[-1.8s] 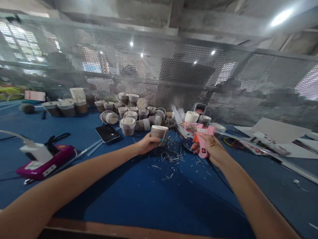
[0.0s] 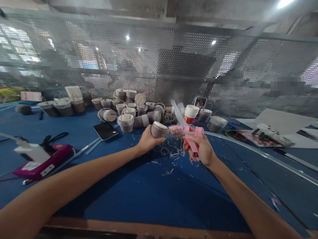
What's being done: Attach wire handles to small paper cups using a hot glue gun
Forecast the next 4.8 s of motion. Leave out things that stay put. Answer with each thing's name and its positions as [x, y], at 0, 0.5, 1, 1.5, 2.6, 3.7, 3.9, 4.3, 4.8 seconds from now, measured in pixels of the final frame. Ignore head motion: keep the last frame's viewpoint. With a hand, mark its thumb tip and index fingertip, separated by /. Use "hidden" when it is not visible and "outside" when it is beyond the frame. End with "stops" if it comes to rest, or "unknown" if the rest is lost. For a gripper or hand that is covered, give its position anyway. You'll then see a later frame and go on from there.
pink hot glue gun: [190, 135] [191, 134] [192, 134] [199, 129] [211, 146] stops
thin twine strand: [168, 151] [168, 151] [168, 151] [168, 151] [175, 136] [174, 138] stops
left hand: [165, 139]/[158, 129] [163, 137]/[158, 129] [163, 137]/[158, 129] [160, 132]/[154, 127] [163, 141]/[165, 130] [162, 139]/[162, 128] [165, 141]/[164, 130] [168, 143]/[164, 131] [166, 144]/[160, 128]
right hand: [187, 136]/[186, 144] [188, 135]/[188, 145] [189, 134]/[190, 144] [195, 131]/[194, 138] [181, 136]/[179, 141] [172, 138]/[174, 148] [172, 139]/[173, 149] stops

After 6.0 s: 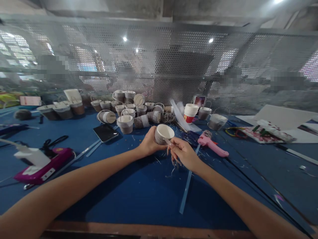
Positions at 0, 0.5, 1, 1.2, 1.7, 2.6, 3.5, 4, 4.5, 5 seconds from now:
twine-wrapped paper cup: [164, 134] [157, 128] [155, 127] [155, 127] [157, 128] [159, 131] [158, 130] [158, 129] [157, 128] [156, 127]
pink hot glue gun: [211, 144] [211, 144] [211, 144] [205, 139] [202, 121] [186, 137] [188, 136] [189, 134] [191, 133] [203, 136]
thin twine strand: [169, 142] [156, 150] [162, 151] [161, 151] [161, 150] [167, 150] stops
left hand: [169, 147]/[162, 131] [164, 137]/[157, 127] [154, 131]/[158, 127] [154, 132]/[160, 128] [162, 134]/[160, 128] [163, 139]/[157, 129] [163, 137]/[155, 129] [164, 137]/[156, 129] [163, 137]/[156, 127] [162, 133]/[157, 126]
right hand: [168, 142]/[170, 151] [163, 173]/[156, 166] [202, 139]/[213, 133] [202, 150]/[212, 140] [199, 127]/[202, 128] [178, 141]/[181, 148] [179, 139]/[188, 150] [181, 138]/[179, 138] [181, 137]/[178, 137] [209, 139]/[213, 133]

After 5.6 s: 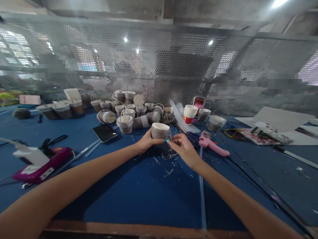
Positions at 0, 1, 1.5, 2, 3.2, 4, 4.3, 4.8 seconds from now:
left hand: [165, 141]/[162, 131] [167, 144]/[163, 130] [163, 142]/[162, 130] [166, 145]/[164, 132] [167, 147]/[164, 131] stops
right hand: [168, 142]/[172, 139] [170, 141]/[171, 150] [170, 140]/[171, 150] [168, 142]/[169, 151] [167, 142]/[169, 151] [168, 143]/[165, 152] [168, 143]/[163, 151] [166, 144]/[164, 154]

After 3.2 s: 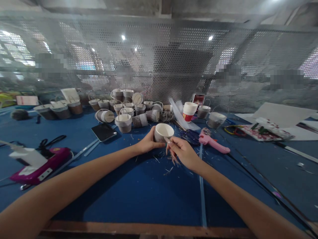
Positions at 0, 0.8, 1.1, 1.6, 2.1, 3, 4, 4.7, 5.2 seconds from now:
twine-wrapped paper cup: [163, 133] [162, 133] [163, 134] [164, 134] [151, 124] [155, 128] stops
pink hot glue gun: [212, 142] [212, 142] [212, 142] [212, 142] [212, 142] [200, 121] [185, 132] [187, 131] [189, 130]
thin twine strand: [168, 141] [167, 141] [167, 142] [167, 143] [152, 151] [155, 152] [158, 152] stops
left hand: [166, 145]/[163, 129] [167, 146]/[162, 129] [166, 146]/[161, 128] [167, 147]/[160, 132] [157, 129]/[153, 124] [162, 133]/[157, 127] [163, 138]/[155, 127] [162, 136]/[154, 127] [162, 135]/[155, 127]
right hand: [166, 140]/[169, 150] [167, 141]/[165, 150] [167, 141]/[162, 149] [166, 142]/[163, 152] [168, 188]/[157, 178] [195, 125]/[197, 126] [178, 136]/[179, 142] [180, 135]/[185, 145] [181, 135]/[188, 144]

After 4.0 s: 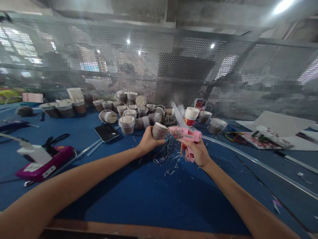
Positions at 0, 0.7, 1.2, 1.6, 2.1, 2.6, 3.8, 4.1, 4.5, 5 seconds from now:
pink hot glue gun: [188, 137] [191, 136] [192, 135] [194, 134] [204, 129] [215, 147] stops
thin twine strand: [160, 155] [160, 155] [160, 155] [160, 155] [160, 155] [177, 144] [177, 143] [177, 143] [175, 141] [173, 142]
left hand: [165, 141]/[157, 130] [164, 139]/[156, 130] [164, 138]/[157, 130] [164, 139]/[159, 129] [161, 137]/[157, 127] [162, 138]/[160, 129] [166, 143]/[164, 130] stops
right hand: [181, 140]/[181, 146] [183, 140]/[187, 149] [184, 139]/[190, 148] [185, 138]/[190, 146] [203, 135]/[207, 133] [188, 141]/[185, 140] [180, 136]/[180, 148] [180, 136]/[179, 148] [176, 139]/[176, 151] [173, 142]/[174, 153]

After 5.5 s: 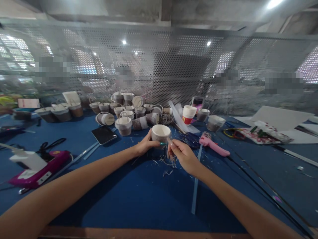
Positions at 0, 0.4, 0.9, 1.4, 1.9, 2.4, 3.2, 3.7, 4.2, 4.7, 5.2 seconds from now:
twine-wrapped paper cup: [161, 134] [160, 134] [161, 134] [161, 135] [152, 129] [153, 129] [157, 132] stops
pink hot glue gun: [212, 145] [212, 145] [212, 145] [212, 145] [212, 145] [206, 140] [195, 131] [187, 134] stops
left hand: [161, 144]/[161, 130] [164, 144]/[161, 131] [166, 147]/[162, 131] [167, 147]/[162, 131] [159, 135]/[153, 126] [154, 132]/[156, 128] [163, 138]/[159, 130] stops
right hand: [169, 143]/[170, 154] [168, 143]/[169, 154] [167, 143]/[170, 156] [165, 145]/[169, 158] [181, 167]/[175, 165] [208, 152]/[214, 143] [190, 129]/[190, 135] [176, 138]/[178, 142] [175, 138]/[177, 143] [176, 137]/[180, 145] [176, 138]/[180, 143]

